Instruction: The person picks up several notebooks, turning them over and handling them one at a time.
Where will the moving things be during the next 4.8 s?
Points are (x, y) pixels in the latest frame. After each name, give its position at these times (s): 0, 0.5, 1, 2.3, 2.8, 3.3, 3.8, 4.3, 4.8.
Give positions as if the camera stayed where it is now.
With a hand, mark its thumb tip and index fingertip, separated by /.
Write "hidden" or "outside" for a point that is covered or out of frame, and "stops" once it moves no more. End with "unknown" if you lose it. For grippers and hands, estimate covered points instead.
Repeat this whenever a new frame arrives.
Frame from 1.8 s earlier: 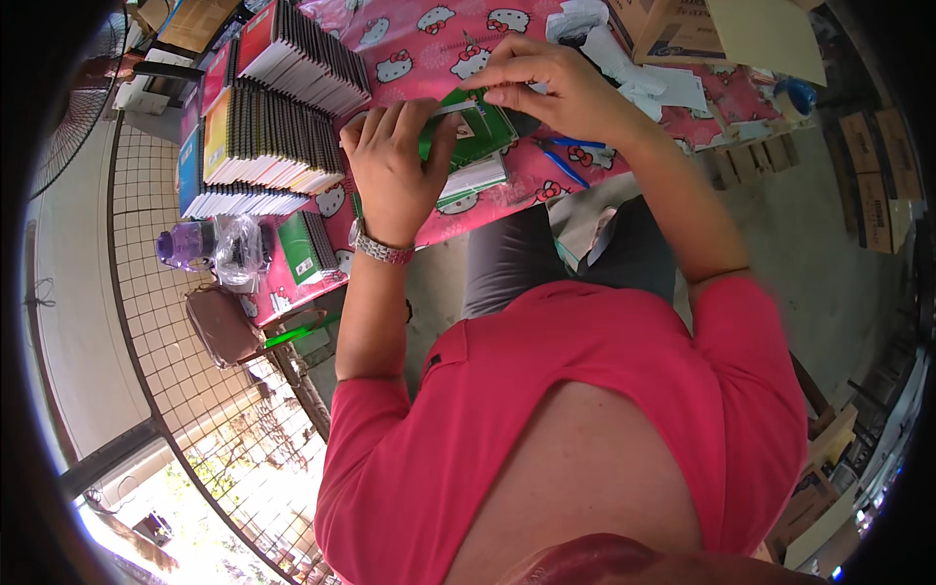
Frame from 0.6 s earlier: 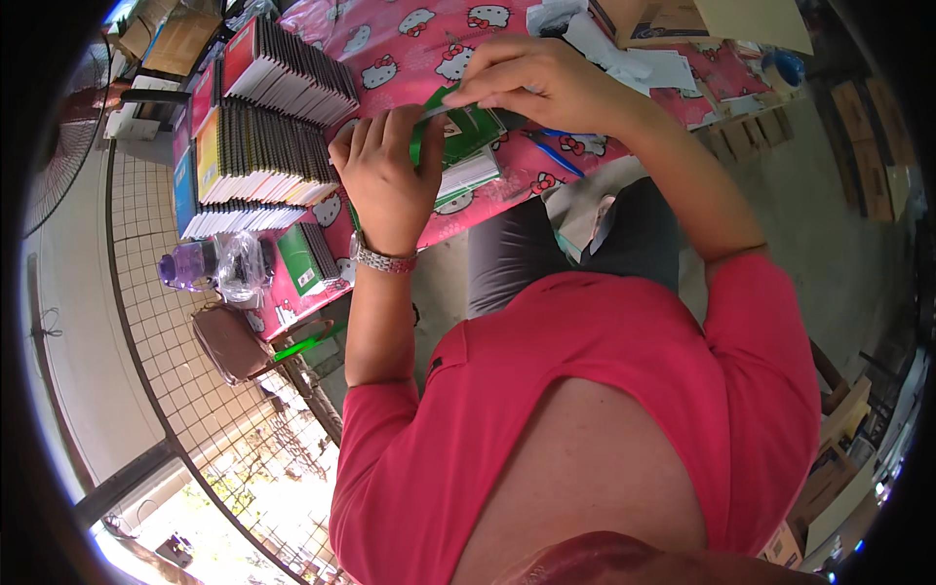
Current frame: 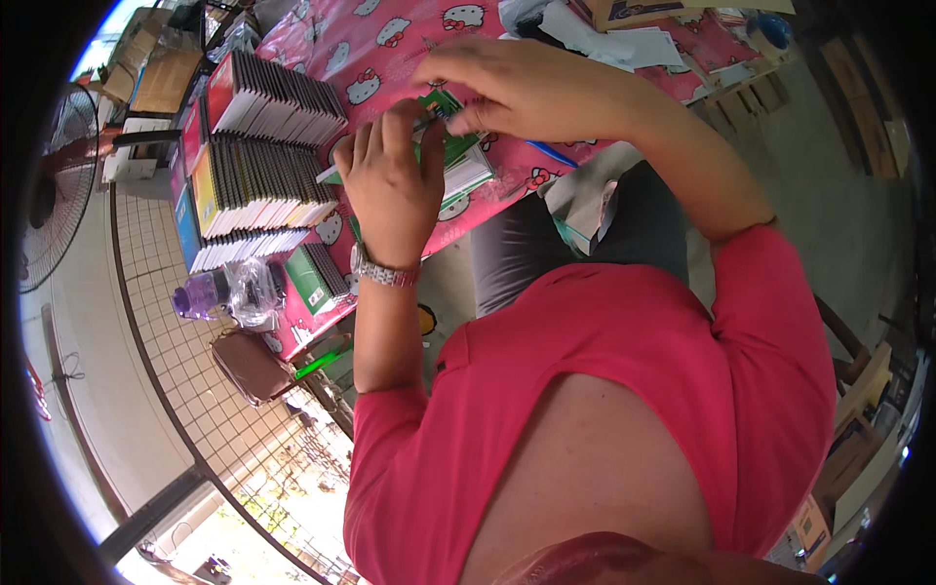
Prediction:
green spiral notebook: (418, 137) (426, 144) (397, 149) (387, 156) (391, 148) (368, 134) (383, 120) (326, 141) (310, 283)
dark gray flat pad: hidden (490, 113) (428, 88) (363, 123) (408, 64) (483, 95) stops
blue-handled pliers: (550, 151) (550, 151) (550, 151) (550, 151) (550, 151) (537, 143) (340, 222) (332, 247) (525, 146)
left hand: (433, 128)/(417, 105) (439, 143)/(426, 128) (417, 144)/(390, 135) (382, 151)/(358, 139) (365, 144)/(348, 137) (353, 138)/(349, 137) (366, 160)/(355, 147) (325, 189)/(312, 171) (346, 257)/(338, 260)
right hand: (452, 114)/(421, 86) (497, 122)/(488, 99) (430, 83)/(397, 88) (405, 115)/(373, 122) (422, 78)/(428, 71) (554, 146)/(548, 113) (427, 194)/(383, 149) (416, 204)/(395, 180) (529, 127)/(526, 112)

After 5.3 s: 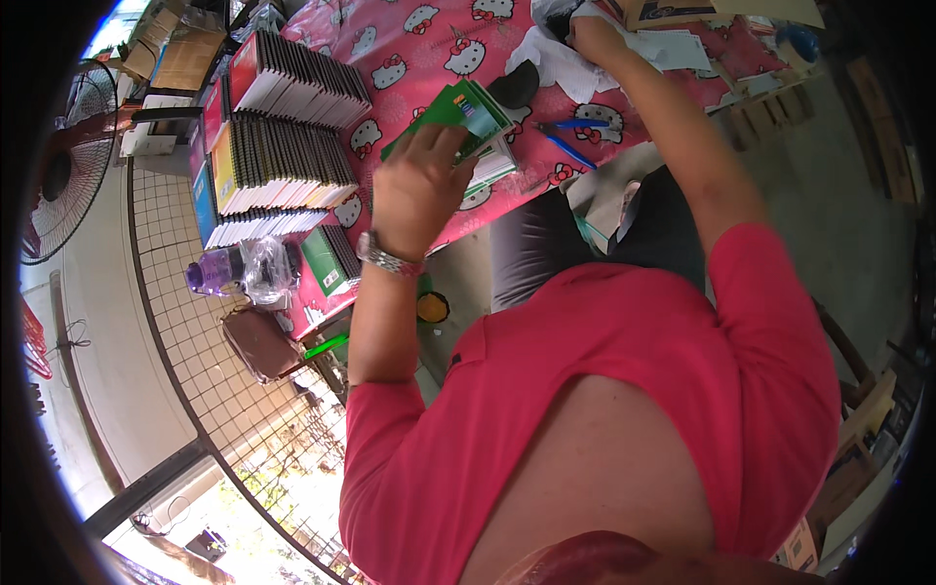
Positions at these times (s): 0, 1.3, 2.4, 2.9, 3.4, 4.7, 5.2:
green spiral notebook: (442, 129) (422, 117) (432, 129) (437, 124) (428, 129) (425, 111) (427, 97)
dark gray flat pad: (513, 86) hidden (504, 96) (452, 74) (435, 85) (518, 95) (518, 95)
blue-handled pliers: (567, 136) (567, 136) (567, 136) (567, 136) (567, 136) (576, 111) (422, 163)
left hand: (468, 160)/(458, 133) (426, 118)/(418, 106) (447, 129)/(419, 111) (457, 120)/(417, 111) (449, 124)/(403, 109) (376, 130)/(373, 128) (379, 142)/(379, 133)
right hand: (561, 41)/(566, 29) (466, 90)/(439, 88) (500, 101)/(498, 78) (473, 92)/(422, 93) (447, 82)/(406, 89) (564, 135)/(573, 90) (436, 183)/(409, 138)

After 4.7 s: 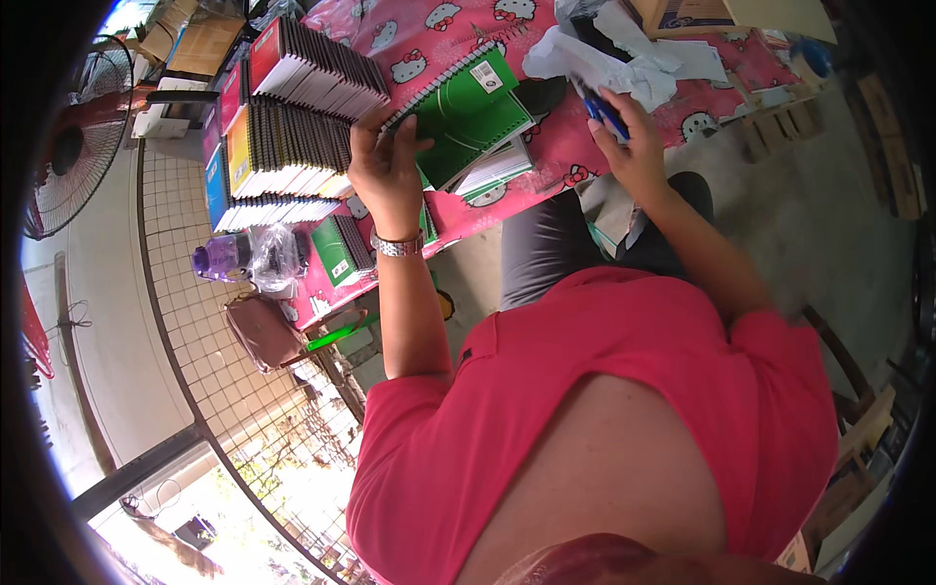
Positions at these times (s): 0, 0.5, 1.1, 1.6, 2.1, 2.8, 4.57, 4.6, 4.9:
green spiral notebook: (453, 99) (454, 86) (360, 196) (335, 249) stops
green spiral notebook: (480, 140) (480, 140) (480, 140) (480, 140) (464, 127) (463, 116) (469, 118) (471, 120) (468, 125)
dark gray flat pad: (541, 97) (541, 97) (541, 97) (541, 97) (541, 97) hidden (498, 71) (501, 79) (478, 55)
blue-handled pliers: (601, 111) (450, 148) (593, 145) (590, 128) stops
left hand: (401, 115)/(398, 113) (402, 128)/(403, 119) (339, 211)/(339, 206) (393, 180)/(384, 165) (491, 162)/(490, 135) (467, 116)/(459, 102) (481, 114)/(443, 97) (481, 115)/(442, 97) (460, 120)/(423, 101)
right hand: (586, 135)/(598, 91) (459, 172)/(437, 124) (590, 151)/(583, 121) (494, 26)/(507, 29) (506, 23)/(491, 12) (521, 103)/(497, 85) (518, 77)/(451, 78) (514, 83)/(454, 82) (496, 72)/(431, 76)

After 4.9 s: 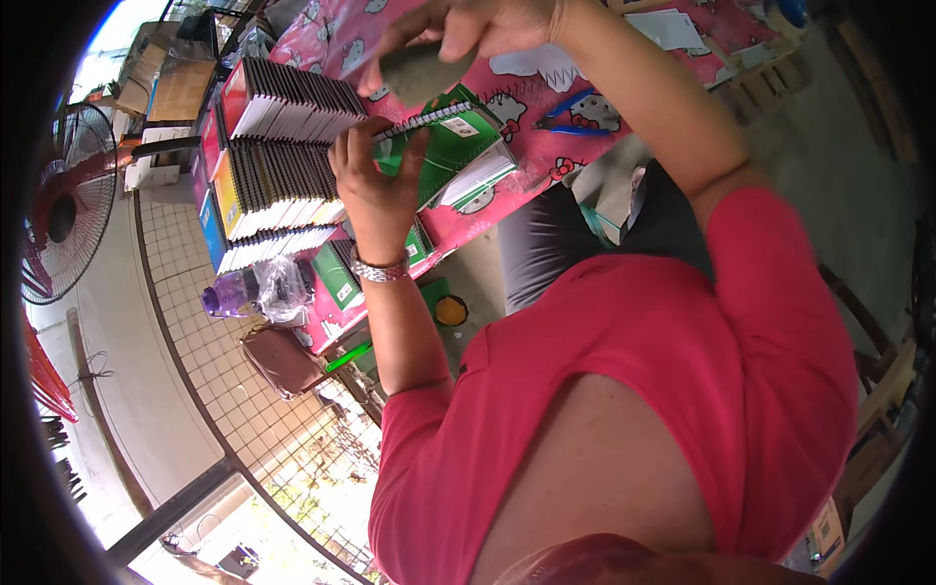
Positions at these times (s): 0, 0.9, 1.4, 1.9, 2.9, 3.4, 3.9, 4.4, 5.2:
green spiral notebook: (436, 140) (422, 114) (424, 116) (403, 118) (334, 274) stops
green spiral notebook: (465, 152) (465, 152) (465, 152) (465, 152) (440, 140) (432, 140) (434, 122) (427, 130) (436, 129)
dark gray flat pad: (424, 73) (513, 100) (516, 97) stops
blue-handled pliers: (570, 117) (535, 118) (499, 121) (435, 196) (589, 126) stops
left hand: (430, 134)/(391, 122) (375, 147)/(370, 138) (386, 145)/(379, 137) (380, 166)/(368, 156) (464, 164)/(457, 144) (422, 128)/(420, 112) (437, 132)/(438, 81) (454, 166)/(471, 112) (454, 167)/(474, 118)
right hand: (450, 84)/(390, 98) (520, 120)/(507, 79) (501, 148)/(489, 100) (434, 201)/(419, 170) (531, 101)/(520, 86) (484, 114)/(454, 94) (488, 128)/(452, 101) (492, 110)/(451, 94) (479, 111)/(465, 102)

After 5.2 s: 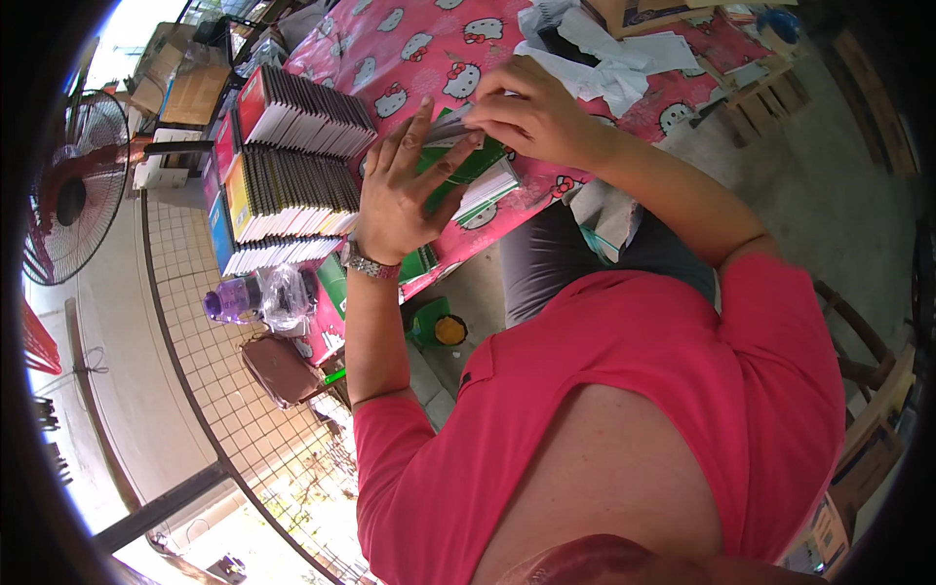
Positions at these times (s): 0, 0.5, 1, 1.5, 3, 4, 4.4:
white paper sheet: (456, 123) (612, 35) (649, 56) (657, 53) stops
crumpled white wrapper with black coils: (579, 53) (579, 53) (579, 53) (557, 57) (556, 89) (564, 42) (564, 42)
left hand: (458, 183)/(477, 136) (423, 163)/(450, 123) (474, 137)/(429, 128) (476, 131)/(437, 132) (445, 149)/(430, 140) (440, 147)/(429, 136) (437, 146)/(428, 137)
right hand: (483, 130)/(469, 121) (655, 27)/(660, 16) (669, 33)/(673, 32) (553, 40)/(551, 41) (542, 62)/(526, 31) (479, 114)/(464, 103) (486, 117)/(470, 109)

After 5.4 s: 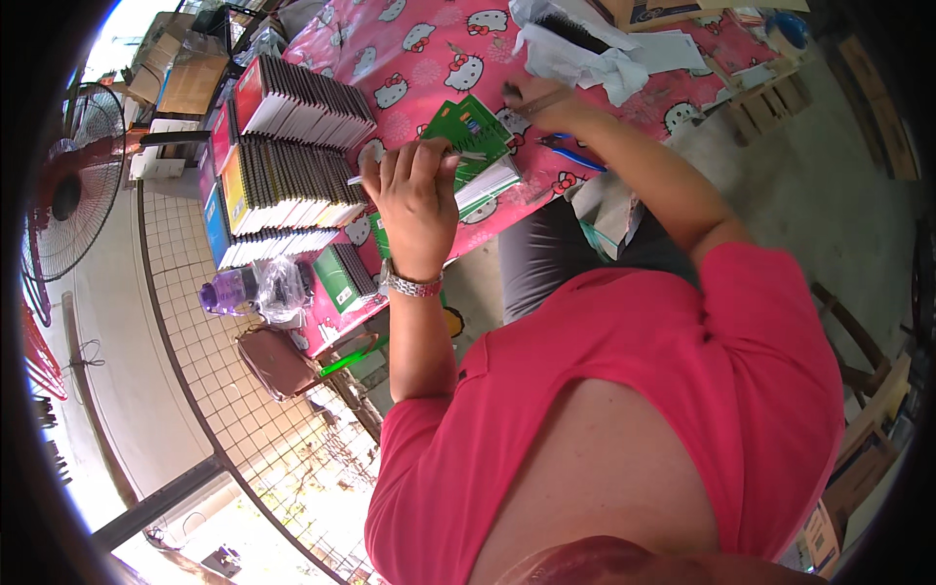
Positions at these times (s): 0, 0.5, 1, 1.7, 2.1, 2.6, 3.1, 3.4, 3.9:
green spiral notebook: (439, 158) (431, 157) (430, 159) (429, 161) (437, 154) (436, 160) (440, 155) (436, 154) (425, 125)
dark gray flat pad: (518, 99) (447, 120) (430, 121) (449, 92) (436, 103) (412, 108) (398, 130) (391, 123) (522, 109)
left hand: (453, 157)/(436, 138) (462, 150)/(420, 141) (465, 148)/(419, 143) (459, 156)/(417, 151) (430, 158)/(397, 151) (417, 159)/(394, 153) (417, 158)/(391, 147) (409, 161)/(385, 152) (381, 158)/(378, 152)
right hand: (500, 106)/(505, 88) (481, 121)/(457, 110) (470, 114)/(468, 117) (485, 120)/(441, 112) (446, 91)/(422, 103) (421, 128)/(409, 129) (412, 128)/(383, 131) (401, 121)/(391, 118) (558, 157)/(554, 121)

